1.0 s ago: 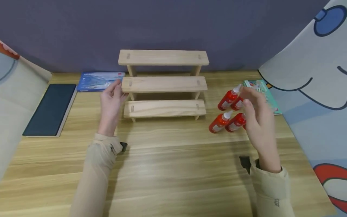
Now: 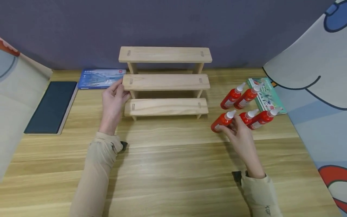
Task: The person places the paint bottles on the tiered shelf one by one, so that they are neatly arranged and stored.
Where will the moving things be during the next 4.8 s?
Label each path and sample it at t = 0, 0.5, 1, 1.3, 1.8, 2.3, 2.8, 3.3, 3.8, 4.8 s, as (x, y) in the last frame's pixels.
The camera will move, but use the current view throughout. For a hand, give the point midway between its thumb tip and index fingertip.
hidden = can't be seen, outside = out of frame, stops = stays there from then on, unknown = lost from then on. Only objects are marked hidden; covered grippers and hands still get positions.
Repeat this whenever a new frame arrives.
red paint bottle with white nozzle: (223, 122) (223, 122) (225, 118) (225, 106) (220, 93) (214, 76) (209, 71) stops
right hand: (225, 121) (226, 122) (228, 116) (228, 105) (223, 89) (217, 70) (212, 64) (212, 64) (223, 63) (256, 88)

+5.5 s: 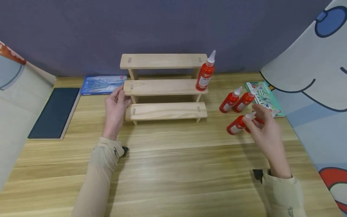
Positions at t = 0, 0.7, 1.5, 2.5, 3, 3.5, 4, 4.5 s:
red paint bottle with white nozzle: (238, 125) (240, 123) (240, 124) (237, 119) (232, 111) (224, 105) (218, 100) (209, 93)
right hand: (252, 110) (244, 121) (244, 123) (241, 116) (236, 108) (228, 102) (222, 97) (212, 90)

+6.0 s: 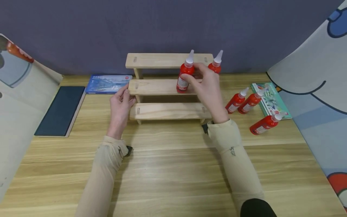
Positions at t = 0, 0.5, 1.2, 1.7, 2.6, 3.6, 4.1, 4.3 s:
red paint bottle with white nozzle: (185, 76) (177, 75) (174, 75) stops
right hand: (186, 70) (177, 68) (174, 69) (178, 68) (205, 79) (243, 88) (255, 91) (261, 93)

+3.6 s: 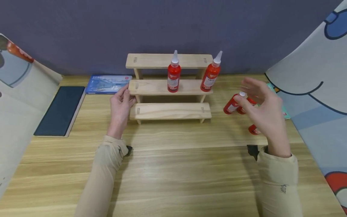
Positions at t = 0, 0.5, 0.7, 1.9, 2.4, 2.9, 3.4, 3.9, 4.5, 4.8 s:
red paint bottle with white nozzle: (255, 129) (255, 129) (255, 129) (255, 129) (266, 125) (265, 125) (265, 125) (265, 125) (262, 125) (259, 123)
right hand: (242, 88) (254, 92) (260, 93) (278, 112) (275, 118) (274, 119) (274, 121) (273, 121) (270, 120) (266, 120)

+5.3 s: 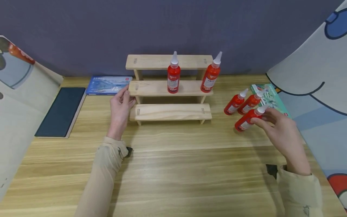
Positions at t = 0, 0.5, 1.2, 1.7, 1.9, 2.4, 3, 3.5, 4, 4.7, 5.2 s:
red paint bottle with white nozzle: (249, 119) (237, 113) (219, 106) (205, 104) (201, 104) (187, 102) (176, 100) (165, 94) (153, 86) (138, 77) (137, 76)
right hand: (257, 118) (244, 111) (224, 103) (211, 99) (206, 99) (191, 96) (178, 94) (165, 87) (152, 78) (135, 68) (133, 68)

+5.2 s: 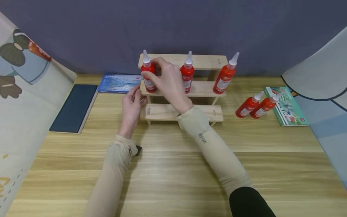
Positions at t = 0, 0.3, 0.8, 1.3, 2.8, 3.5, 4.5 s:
right hand: (146, 67) (147, 68) (152, 71) (170, 80) (263, 78) (264, 92) (253, 101)

